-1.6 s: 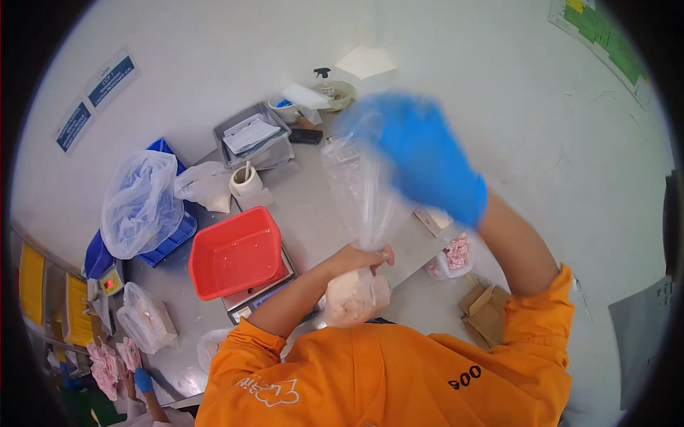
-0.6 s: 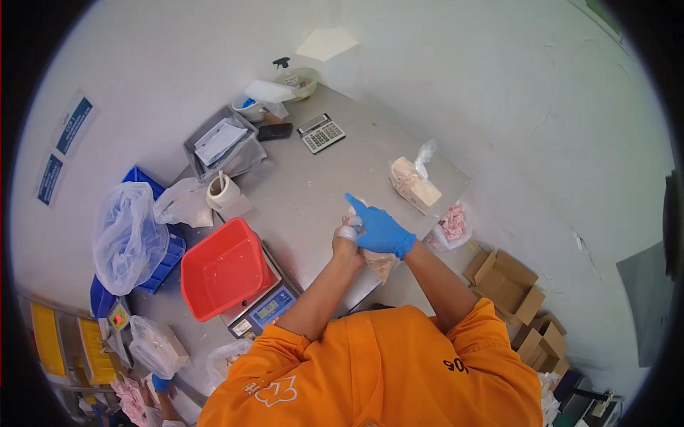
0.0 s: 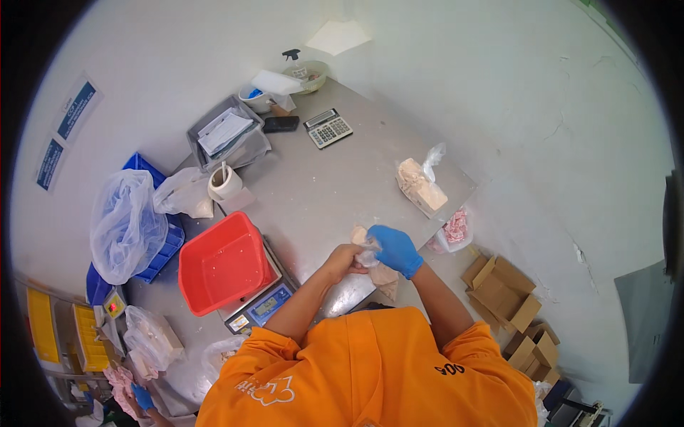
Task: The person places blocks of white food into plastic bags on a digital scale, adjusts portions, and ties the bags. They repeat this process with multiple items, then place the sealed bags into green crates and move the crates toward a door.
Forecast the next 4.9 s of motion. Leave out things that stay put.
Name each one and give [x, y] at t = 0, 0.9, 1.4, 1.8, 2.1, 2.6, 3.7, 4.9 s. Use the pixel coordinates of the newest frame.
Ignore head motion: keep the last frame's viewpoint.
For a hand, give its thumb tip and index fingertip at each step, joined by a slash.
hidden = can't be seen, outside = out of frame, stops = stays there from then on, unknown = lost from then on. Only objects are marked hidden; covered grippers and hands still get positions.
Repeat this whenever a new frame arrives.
clear plastic bag of white food blocks: [378, 267] [404, 196] [374, 224] stops
clear plastic bag of white food blocks: [159, 337] [159, 337] [159, 337] [159, 337] [138, 336] [131, 276] [231, 269] [223, 266]
left hand: [365, 249]/[369, 251] [412, 204]/[411, 195] [243, 283]/[240, 264] [162, 341]/[167, 343] [129, 332]/[129, 333] [127, 286]/[120, 274] [224, 286]/[209, 265] [230, 385]/[211, 364]
right hand: [373, 247]/[372, 231] [396, 229]/[392, 228] [389, 222]/[395, 205] [325, 215]/[324, 199] [287, 243]/[286, 223] [266, 258]/[267, 227] [240, 274]/[231, 259] [215, 369]/[217, 361]

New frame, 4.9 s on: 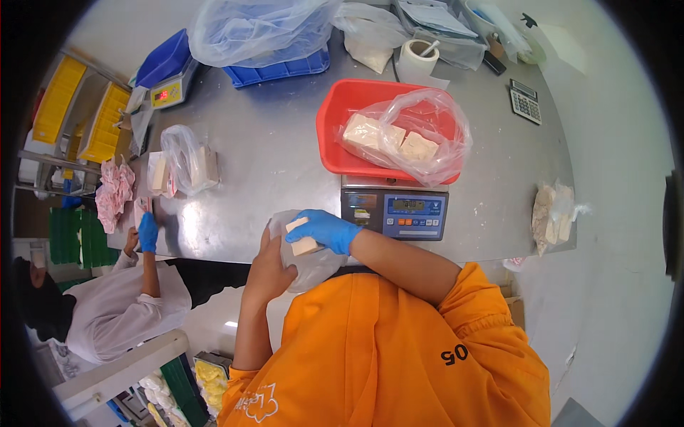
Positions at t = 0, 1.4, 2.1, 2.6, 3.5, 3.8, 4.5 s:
clear plastic bag of white food blocks: [404, 139] [404, 139] [404, 139] [404, 139] [404, 139] [414, 136] [157, 202]
cut block of white food: [302, 237] [314, 244] stops
left hand: [291, 266]/[281, 227] [292, 258]/[284, 231] [292, 265]/[275, 230] [282, 254]/[260, 220] [322, 162]/[299, 108] [383, 120]/[368, 101] [87, 215]/[80, 212]
right hand: [290, 238]/[290, 227] [418, 126]/[416, 125] [300, 234]/[300, 232] [316, 203]/[303, 200] [473, 90]/[454, 65] [456, 119]/[465, 107] [226, 49]/[223, 36]

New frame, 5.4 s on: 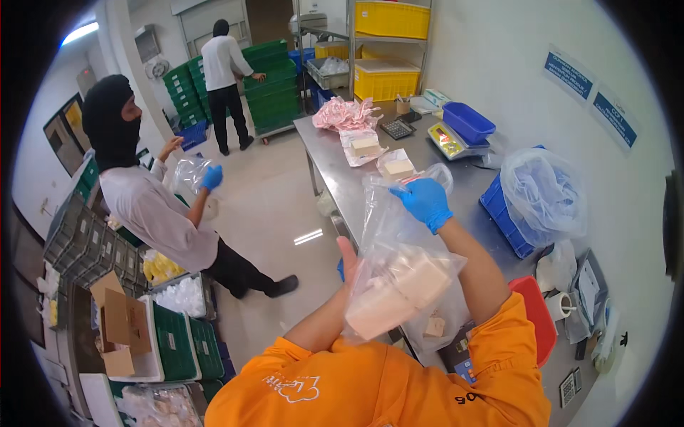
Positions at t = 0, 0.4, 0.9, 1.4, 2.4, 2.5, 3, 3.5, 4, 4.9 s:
clear plastic bag of white food blocks: [401, 278] [399, 297] [351, 312] [377, 300] [505, 358] [507, 375] outside outside stops
left hand: [343, 242]/[396, 242] [404, 279]/[428, 269] [380, 271]/[382, 268] [400, 254]/[392, 259] [531, 306]/[537, 310] [545, 329]/[549, 335] outside outside [412, 200]/[405, 207] [416, 219]/[412, 230]
right hand: [390, 190]/[407, 199] [426, 147]/[441, 162] [423, 255]/[420, 246] [391, 275]/[388, 269] [535, 328]/[543, 317] [544, 349]/[551, 342] outside outside [526, 395]/[535, 393] [453, 300]/[455, 300]

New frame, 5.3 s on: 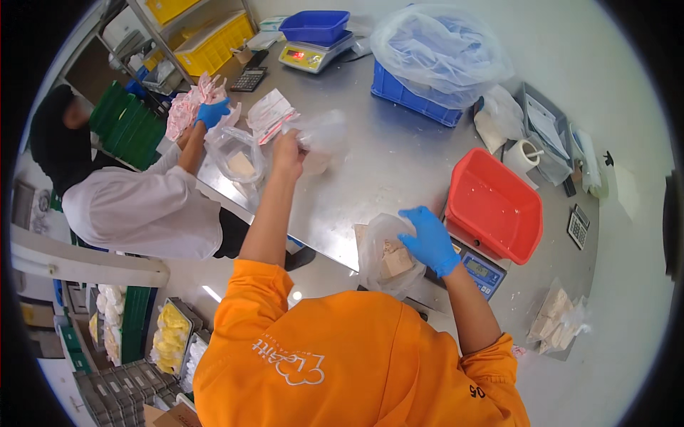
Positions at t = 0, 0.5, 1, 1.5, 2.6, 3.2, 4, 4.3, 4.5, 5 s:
clear plastic bag of white food blocks: [318, 142] [433, 138] [505, 204] [505, 200] [505, 200] [507, 202] [516, 213] stops
cut block of white food: [398, 262] [398, 262] [398, 262] [398, 262] [395, 233] [537, 164] [526, 220] stops
left hand: [298, 130]/[299, 128] [396, 110]/[410, 113] [490, 181]/[486, 177] [383, 258]/[387, 246] [379, 235]/[378, 207] [485, 193]/[487, 169] [482, 193]/[485, 155] [387, 179]/[389, 156] [381, 234]/[390, 215] [383, 248]/[395, 217]
right hand: [404, 236]/[406, 215] [485, 155]/[480, 136] [540, 228]/[540, 220] [406, 259]/[401, 255] [392, 242]/[399, 222] [530, 180]/[549, 158] [548, 204]/[557, 181] [431, 230]/[429, 223] [382, 233]/[380, 227] [367, 248]/[366, 243]

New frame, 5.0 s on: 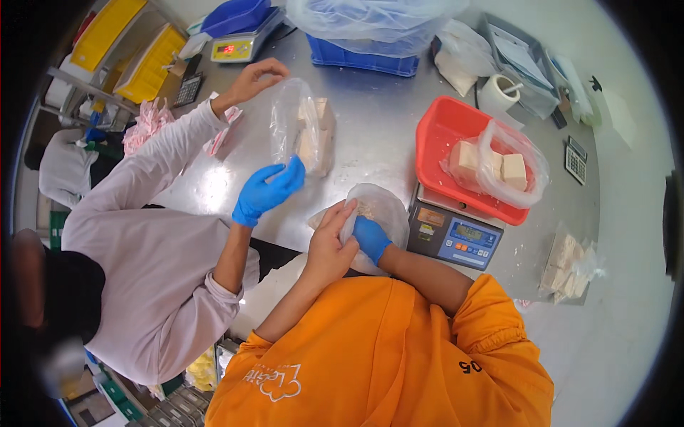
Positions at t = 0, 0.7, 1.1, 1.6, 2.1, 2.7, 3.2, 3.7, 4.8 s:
left hand: [351, 239]/[356, 203] [336, 218]/[335, 184] [333, 240]/[337, 229] [317, 249]/[323, 240] [322, 245]/[328, 234] [349, 231]/[347, 201] [330, 228]/[327, 202] [338, 218]/[339, 200] [330, 217]/[332, 200]
right hand: [344, 233]/[342, 228] [402, 187]/[385, 173] [503, 162]/[497, 155] [517, 149]/[511, 143] [507, 152]/[505, 140] [350, 218]/[348, 214] [356, 221]/[351, 213] [516, 157]/[514, 148] [519, 157]/[516, 140]

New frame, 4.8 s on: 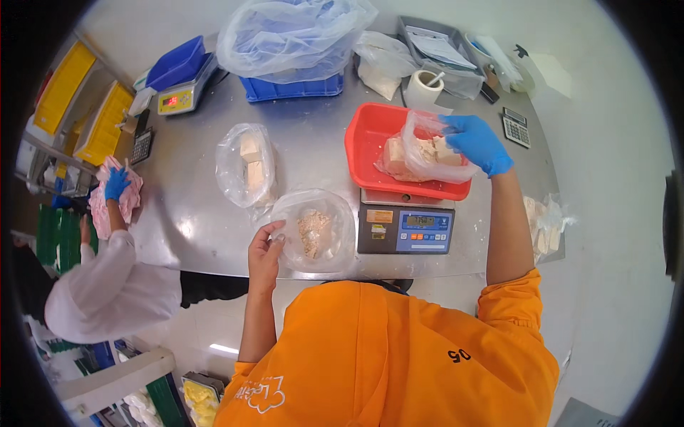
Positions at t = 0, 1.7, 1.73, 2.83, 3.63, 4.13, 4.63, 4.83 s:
clear plastic bag of white food blocks: [430, 151] [430, 151] [430, 151] [430, 151] [430, 151] [417, 147] [199, 184] [192, 251]
left hand: [285, 238]/[284, 224] [294, 247]/[288, 227] [292, 247]/[287, 227] [276, 242]/[276, 228] [294, 212]/[289, 192] [391, 122]/[390, 129] [90, 234]/[92, 228] [113, 266]/[113, 274]
right hand: [447, 138]/[442, 124] [422, 127]/[410, 120] [429, 130]/[418, 124] [442, 132]/[438, 131] [352, 222]/[332, 209] [465, 135]/[472, 129] [271, 133]/[247, 105] [217, 162]/[209, 140]

